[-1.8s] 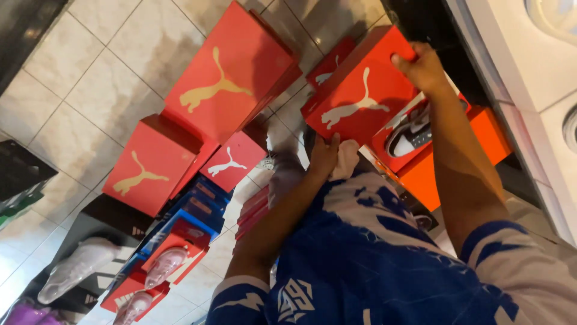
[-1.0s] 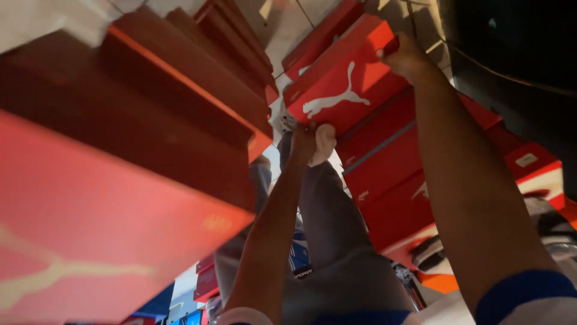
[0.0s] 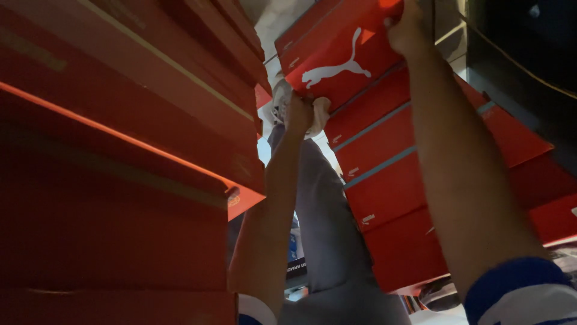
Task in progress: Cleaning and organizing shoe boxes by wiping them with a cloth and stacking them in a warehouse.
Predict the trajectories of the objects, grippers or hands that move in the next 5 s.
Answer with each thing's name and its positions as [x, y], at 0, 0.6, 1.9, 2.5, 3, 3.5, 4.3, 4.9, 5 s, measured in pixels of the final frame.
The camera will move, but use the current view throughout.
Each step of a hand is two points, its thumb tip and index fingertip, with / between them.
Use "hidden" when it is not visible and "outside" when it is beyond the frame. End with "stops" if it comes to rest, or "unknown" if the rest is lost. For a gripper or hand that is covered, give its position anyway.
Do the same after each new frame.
red Puma shoe box with white logo: [341, 59] [328, 83] stops
red Puma shoe box with white logo: hidden hidden [45, 245] outside outside outside outside outside outside
pale pink-white cloth: [317, 116] [297, 135] [217, 177] outside [23, 290] outside outside outside outside
left hand: [310, 95]/[305, 95] [298, 106]/[288, 102] [175, 169]/[179, 172] outside outside outside outside outside outside
right hand: [392, 20]/outside [317, 63]/[316, 41] [197, 171]/[213, 155] outside outside/[6, 241] outside outside outside outside

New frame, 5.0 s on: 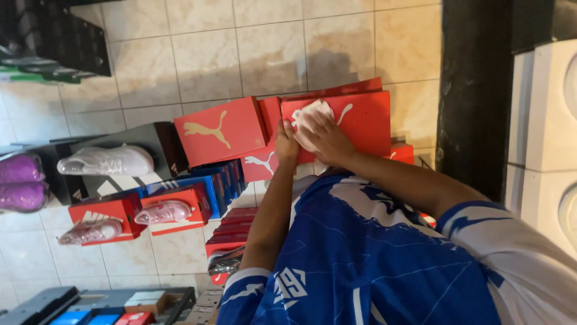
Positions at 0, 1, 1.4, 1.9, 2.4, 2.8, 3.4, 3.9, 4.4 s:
red Puma shoe box with white logo: [338, 126] [333, 119] [337, 121] [349, 112] [352, 119] [345, 122] [340, 125] [324, 101] [307, 106]
pale pink-white cloth: [312, 120] [339, 116] [390, 102] [373, 142] [318, 173] [282, 118] [286, 149] [286, 70] [332, 62]
left hand: [285, 121]/[281, 118] [284, 116]/[280, 115] [290, 115]/[283, 114] [300, 109]/[293, 107] [306, 130]/[299, 116] [290, 129]/[280, 118] [294, 155]/[285, 149] [296, 88]/[281, 64] [341, 78]/[336, 49]
right hand: [315, 146]/[300, 125] [328, 145]/[321, 123] [389, 94]/[390, 85] [384, 137]/[382, 138] [324, 156]/[316, 164] [364, 133]/[377, 124] [370, 129]/[393, 108] [363, 78]/[370, 61] [350, 84]/[359, 67]

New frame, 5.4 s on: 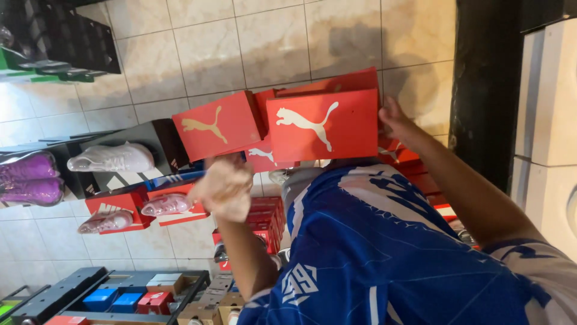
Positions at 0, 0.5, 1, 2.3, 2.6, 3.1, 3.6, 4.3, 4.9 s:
red Puma shoe box with white logo: [323, 125] [349, 104] [473, 142] [428, 127] [425, 125] [415, 129] [433, 171] stops
red Puma shoe box with white logo: [265, 156] [265, 156] [265, 156] [265, 156] [265, 156] [265, 156] [265, 156] [265, 156] [326, 169]
pale pink-white cloth: [226, 188] [315, 140] [415, 183] [409, 154] [408, 146] [399, 147] [401, 147] [317, 171] [316, 182]
left hand: [214, 162]/[233, 175] [312, 111]/[303, 112] [419, 154]/[414, 140] [408, 139]/[398, 136] [406, 131]/[394, 127] [399, 135]/[386, 134] [392, 135]/[379, 135] [310, 165]/[302, 165] [312, 174]/[303, 174]
right hand: [374, 107]/[383, 90] [397, 105]/[397, 88] [533, 120]/[538, 119] [455, 112]/[463, 102] [454, 110]/[460, 103] [442, 114]/[448, 113] [445, 121]/[440, 100] [355, 161]/[357, 152] [337, 166]/[341, 158]

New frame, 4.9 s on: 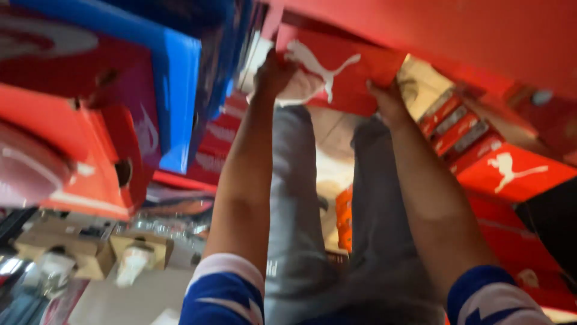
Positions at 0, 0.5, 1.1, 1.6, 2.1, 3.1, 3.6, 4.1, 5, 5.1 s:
pale pink-white cloth: [298, 86] outside outside hidden hidden hidden hidden hidden hidden outside
left hand: [298, 66]/[277, 53] outside unknown
right hand: [361, 79]/[377, 64] outside unknown

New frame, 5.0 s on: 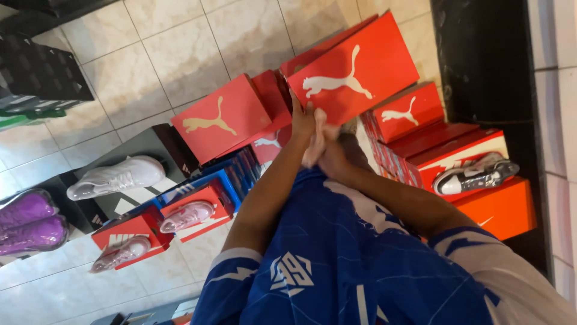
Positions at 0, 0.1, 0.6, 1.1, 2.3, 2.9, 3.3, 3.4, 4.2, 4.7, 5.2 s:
red Puma shoe box with white logo: [352, 74] [353, 75] [332, 96] [304, 104] [301, 81] [281, 79] [279, 75] [280, 77] [278, 78] [284, 94] [330, 92]
pale pink-white cloth: [316, 140] [311, 156] [259, 117] [257, 124] [238, 105] [304, 26] [296, 7] [307, 7] [227, 37] [264, 148] [289, 143]
left hand: [311, 100]/[291, 88] [311, 101]/[292, 88] [272, 118]/[260, 101] [273, 128]/[246, 103] [236, 105]/[223, 95] [331, 44]/[303, 12] [311, 1]/outside [327, 16]/[313, 1] [242, 35]/[232, 20] [254, 133]/[259, 126] [300, 123]/[279, 119]
right hand: [320, 135]/[326, 139] [314, 149]/[321, 153] [336, 123]/[338, 103] [324, 105]/[344, 57] [358, 41]/[356, 6] [325, 44]/[328, 20] [323, 40]/[329, 19] [323, 41]/[329, 21] [319, 47]/[323, 21] [329, 65]/[320, 36] [350, 100]/[364, 72]

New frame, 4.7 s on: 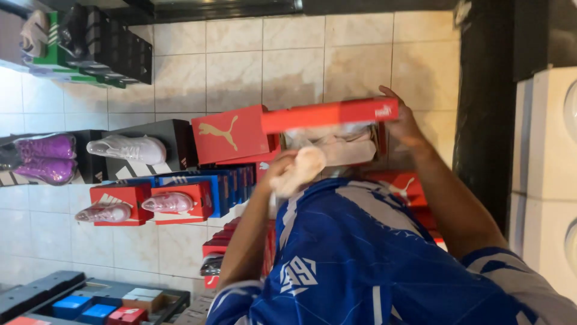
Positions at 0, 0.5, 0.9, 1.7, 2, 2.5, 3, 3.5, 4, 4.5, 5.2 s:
red Puma shoe box with white logo: [330, 131] [371, 142] [421, 173] [475, 230] [462, 220] [458, 219] [509, 239] stops
red Puma shoe box with white logo: [264, 168] [264, 168] [264, 168] [264, 168] [264, 168] [264, 168] [264, 168] [264, 168] [347, 206] [343, 210] [394, 220]
pale pink-white cloth: [298, 172] [321, 175] [360, 197] [451, 245] [454, 231] [445, 222] [394, 222] [332, 232] [330, 228] [327, 228] [346, 266]
left hand: [295, 156]/[300, 151] [338, 160]/[319, 151] [379, 180]/[372, 182] [464, 230]/[461, 229] [457, 217]/[460, 215] [455, 211]/[453, 211] [393, 205]/[391, 208] [339, 217]/[332, 219] [330, 212]/[322, 210] [328, 216]/[323, 216] [356, 242]/[342, 232]
right hand: [379, 120]/[379, 95] [388, 155]/[408, 135] [481, 164]/[484, 166] [563, 217]/[568, 212] [536, 205]/[532, 201] [524, 198]/[525, 192] [470, 192]/[475, 187] [359, 213]/[357, 203] [366, 222]/[362, 213] [358, 216]/[364, 210] [425, 227]/[439, 209]

